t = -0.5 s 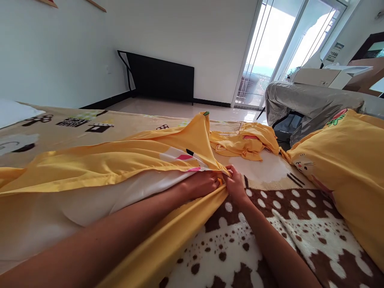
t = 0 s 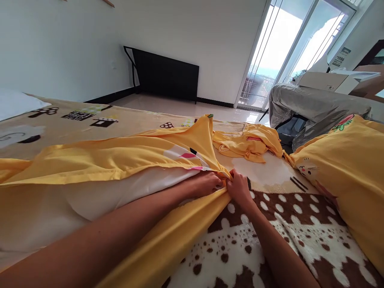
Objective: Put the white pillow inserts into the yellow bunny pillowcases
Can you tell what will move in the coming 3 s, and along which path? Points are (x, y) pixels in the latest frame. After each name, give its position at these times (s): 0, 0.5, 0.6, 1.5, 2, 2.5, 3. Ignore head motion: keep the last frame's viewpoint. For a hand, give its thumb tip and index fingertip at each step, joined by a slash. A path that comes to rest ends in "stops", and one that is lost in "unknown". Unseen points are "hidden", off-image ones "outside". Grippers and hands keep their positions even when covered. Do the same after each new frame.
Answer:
white pillow insert: (102, 200) (104, 200) (102, 201) (106, 201) (108, 203) (108, 205) (112, 204)
left hand: (219, 188)/(225, 193) (219, 182)/(228, 176) (220, 181)/(228, 176) (221, 175)/(225, 173) (223, 178)/(231, 176) (221, 182)/(225, 182) (220, 180)/(221, 182)
right hand: (230, 181)/(227, 178) (226, 175)/(226, 173) (224, 175)/(225, 174) (226, 179)/(224, 180) (225, 176)/(223, 177) (224, 179)/(222, 182) (221, 179)/(220, 181)

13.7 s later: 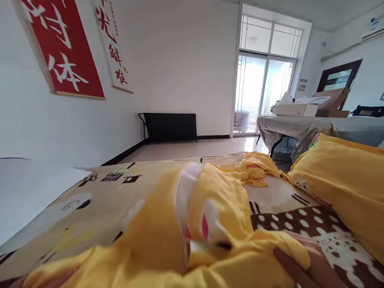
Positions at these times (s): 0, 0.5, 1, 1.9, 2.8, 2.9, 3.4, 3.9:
yellow bunny pillowcase: (195, 228) (200, 177) (204, 130) (205, 224) (211, 197) stops
white pillow insert: (184, 200) hidden hidden (210, 195) (212, 175) (213, 173) (212, 176) (212, 177)

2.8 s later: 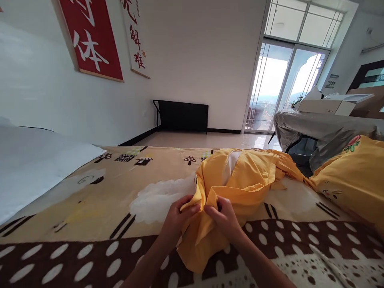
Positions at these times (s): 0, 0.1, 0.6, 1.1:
left hand: (200, 206)/(201, 201) (202, 208)/(202, 203) (203, 201)/(204, 208) (198, 197)/(194, 210)
right hand: (206, 207)/(209, 211) (206, 207)/(210, 212) (208, 199)/(214, 211) (213, 198)/(207, 213)

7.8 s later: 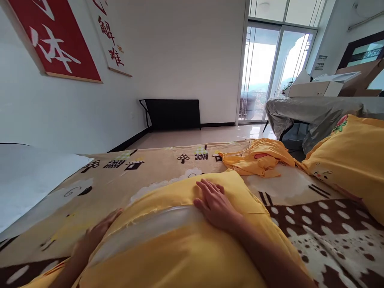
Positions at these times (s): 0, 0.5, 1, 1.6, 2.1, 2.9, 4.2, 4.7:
yellow bunny pillowcase: (186, 236) (190, 233) (188, 225) (183, 220) (179, 221) (176, 226) (182, 223) (187, 220)
white pillow insert: (150, 228) (155, 223) (147, 223) (167, 234) (161, 242) (150, 244) (150, 231) (156, 236)
right hand: (194, 197)/(195, 181) (190, 216)/(192, 190) (212, 202)/(206, 195) (226, 190)/(223, 191) (232, 190)/(224, 183) (230, 182)/(225, 180) (237, 177)/(230, 168) (236, 174)/(232, 171)

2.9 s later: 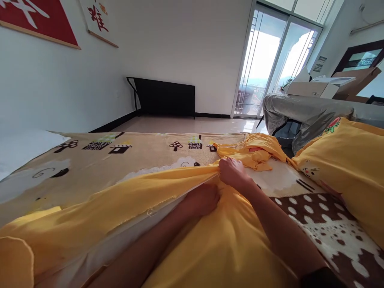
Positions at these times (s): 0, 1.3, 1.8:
yellow bunny pillowcase: (165, 216) (172, 213) (177, 210)
white pillow insert: (135, 234) (135, 221) (141, 226)
left hand: (221, 192)/(218, 198) (229, 188)/(227, 187) (227, 173)/(228, 168)
right hand: (224, 174)/(219, 172) (232, 170)/(224, 160) (230, 167)/(227, 164)

